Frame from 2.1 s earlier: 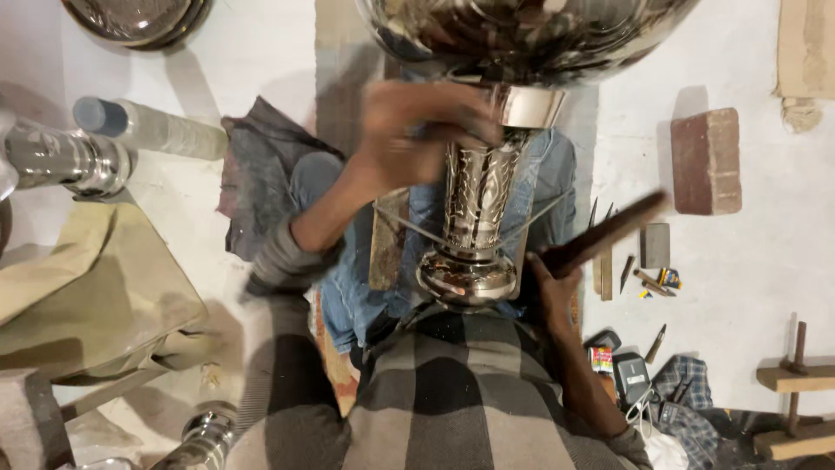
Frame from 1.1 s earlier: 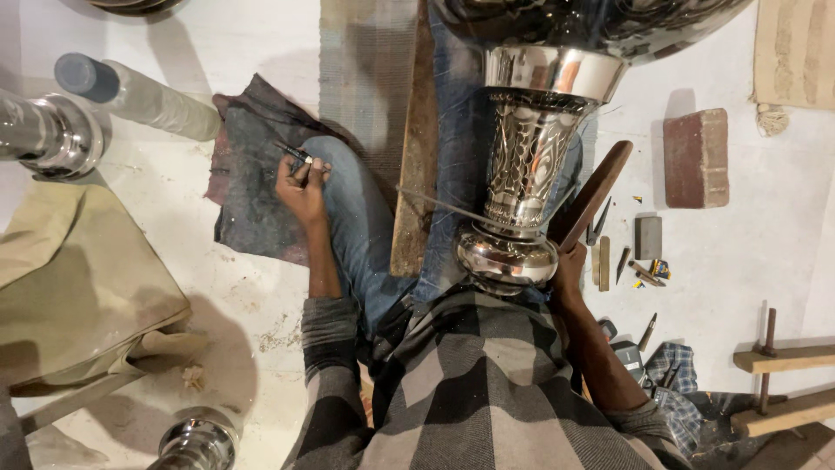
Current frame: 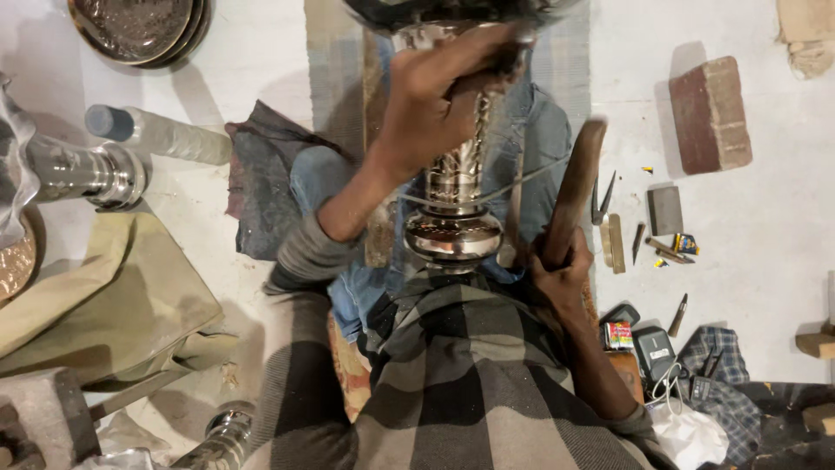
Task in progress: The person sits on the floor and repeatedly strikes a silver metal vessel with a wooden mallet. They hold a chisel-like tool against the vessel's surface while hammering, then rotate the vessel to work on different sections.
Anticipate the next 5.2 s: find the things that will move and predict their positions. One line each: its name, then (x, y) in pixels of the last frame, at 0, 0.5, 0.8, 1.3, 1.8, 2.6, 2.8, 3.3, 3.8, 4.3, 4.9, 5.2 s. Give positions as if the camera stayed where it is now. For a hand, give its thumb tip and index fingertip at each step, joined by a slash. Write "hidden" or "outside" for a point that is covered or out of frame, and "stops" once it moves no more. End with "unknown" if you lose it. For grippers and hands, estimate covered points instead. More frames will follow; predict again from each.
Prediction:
wooden mallet: (574, 193) (546, 177) (590, 167) (567, 154) (621, 122) (680, 99) (662, 104) (629, 91) (707, 101) (647, 91) (675, 124) (710, 149)
small dark metal chisel: (502, 59) (523, 65) (521, 51) (540, 50) (556, 50) (562, 66) (563, 69) (565, 74) (565, 77) (565, 85) (565, 100) (561, 110)
left hand: (482, 61)/(513, 31) (471, 65)/(526, 47) (499, 72)/(511, 60) unknown
right hand: (531, 246)/(549, 234) (519, 227)/(534, 223) (516, 232)/(526, 229) (511, 231)/(523, 218) (548, 209)/(564, 189) (572, 190)/(592, 176) (569, 186)/(589, 174) (566, 186)/(584, 178) (572, 181)/(592, 169) (572, 176)/(599, 161) (564, 174)/(586, 175) (562, 172)/(577, 176)

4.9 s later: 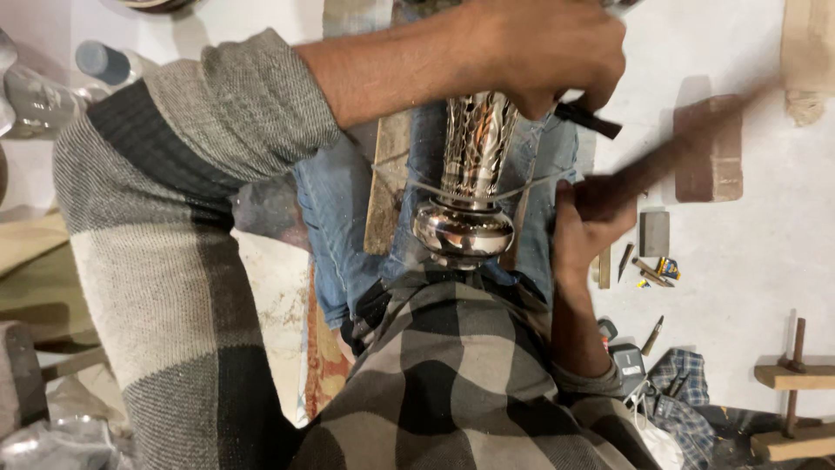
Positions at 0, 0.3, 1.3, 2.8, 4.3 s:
wooden mallet: (672, 154) (700, 182) (664, 252) (603, 147) (716, 109)
small dark metal chisel: (577, 115) (572, 125) (556, 146) (547, 90) (545, 110)
left hand: (544, 88)/(570, 102) (538, 89)/(572, 113) (532, 101)/(548, 136) (486, 89)/(552, 64) (494, 94)/(554, 94)
right hand: (562, 187)/(582, 191) (560, 185)/(574, 190) (570, 178)/(580, 191) (553, 217)/(575, 215) (610, 177)/(636, 201)

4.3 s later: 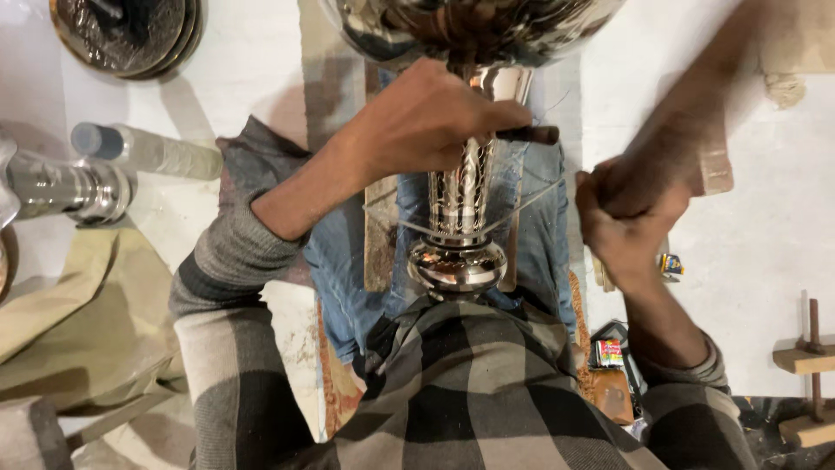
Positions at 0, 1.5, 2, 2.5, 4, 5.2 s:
wooden mallet: (685, 111) (612, 183) (663, 310) (624, 271) (581, 96) (683, 280)
small dark metal chisel: (518, 133) (533, 164) (533, 188) (527, 193) hidden (518, 180)
left hand: (467, 123)/(525, 118) (493, 136)/(541, 146) (485, 141)/(527, 164) (489, 144)/(512, 161) (481, 113)/(515, 104) (492, 138)/(531, 157)
right hand: (593, 186)/(622, 208) (583, 237)/(607, 228) (605, 226)/(626, 234) (591, 241)/(622, 232) (665, 172)/(695, 145) (666, 241)/(733, 256)

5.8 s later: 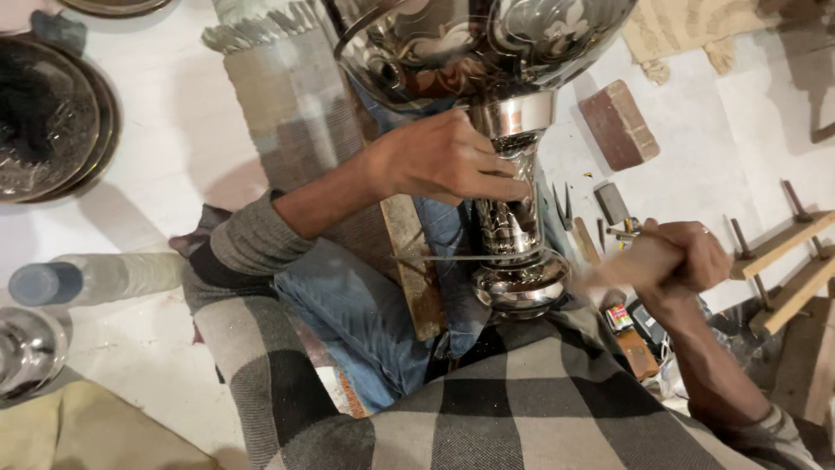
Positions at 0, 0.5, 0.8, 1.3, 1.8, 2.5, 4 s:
wooden mallet: (633, 268) (681, 251) (615, 229) (552, 187) (510, 188) (518, 151) (629, 158)
small dark metal chisel: (440, 169) (362, 139) (288, 298) (435, 147) (499, 135) (491, 136) (495, 148)
left hand: (485, 181)/(529, 187) (369, 148)/(379, 143) (298, 280)/(277, 280) (436, 153)/(450, 149) (455, 152)/(501, 116) (442, 146)/(492, 117) (445, 151)/(491, 127)
right hand: (632, 229)/(655, 228) (590, 229)/(606, 237) (524, 243)/(537, 238) (501, 237)/(507, 233) (504, 236)/(516, 233) (523, 193)/(539, 192) (551, 172)/(564, 175)

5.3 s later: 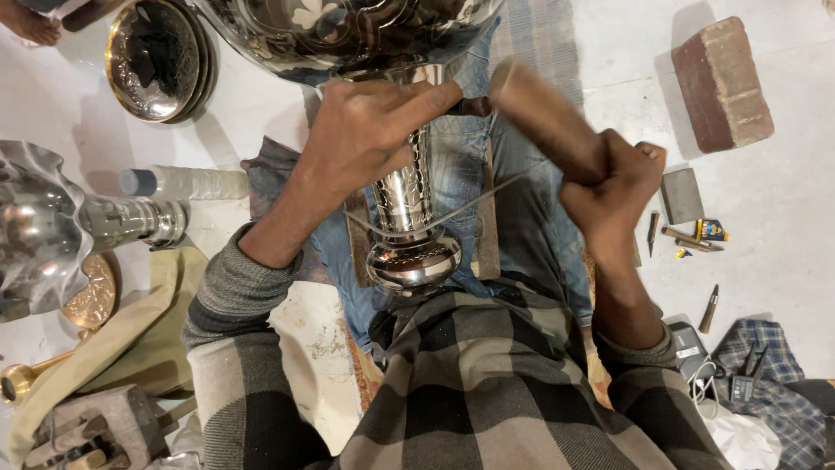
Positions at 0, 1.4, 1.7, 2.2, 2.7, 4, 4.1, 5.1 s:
wooden mallet: (555, 127) (530, 136) (644, 155) (542, 144) (535, 189) (537, 142) (554, 140) (506, 125)
small dark metal chisel: (466, 106) (465, 102) (472, 113) (456, 96) (431, 94) (433, 114) (433, 113) hidden
left hand: (408, 116)/(448, 87) (421, 99)/(460, 84) (426, 102)/(463, 90) (407, 95)/(442, 72) (389, 115)/(417, 75) (389, 126)/(417, 87) (390, 123)/(418, 87) (392, 123)/(424, 93)
right hand: (575, 163)/(590, 168) (557, 198)/(578, 181) (556, 187)/(571, 186) (573, 209)/(595, 197) (494, 223)/(502, 227) (594, 189)/(615, 182) (584, 187)/(607, 186) (560, 180)/(583, 171)

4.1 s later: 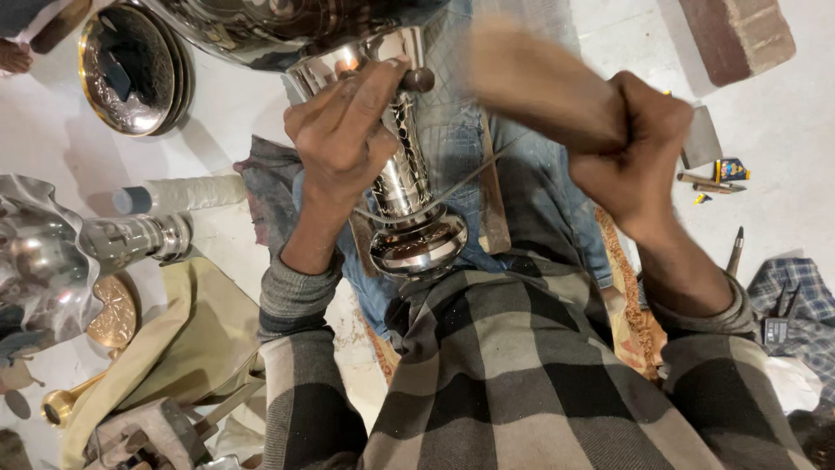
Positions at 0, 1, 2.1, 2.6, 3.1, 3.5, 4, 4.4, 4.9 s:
wooden mallet: (548, 91) (494, 82) (681, 81) (704, 117) (607, 128) (541, 132) (477, 78) (375, 64) (387, 50)
small dark metal chisel: (412, 80) hidden (440, 89) (444, 76) (306, 48) (387, 93) hidden hidden hidden
left hand: (369, 98)/(391, 53) (370, 97)/(399, 59) (395, 84)/(420, 63) (399, 73)/(426, 52) (347, 74)/(304, 30) (356, 90)/(366, 60) (359, 86)/(376, 69) (352, 108)/(372, 100) (353, 102)/(372, 78)
right hand: (587, 139)/(612, 134) (559, 135)/(583, 120) (548, 124)/(567, 125) (578, 98)/(608, 108) (517, 174)/(535, 175) (503, 199)/(515, 201) (553, 156)/(582, 134) (542, 139)/(561, 98) (553, 137)/(563, 101)

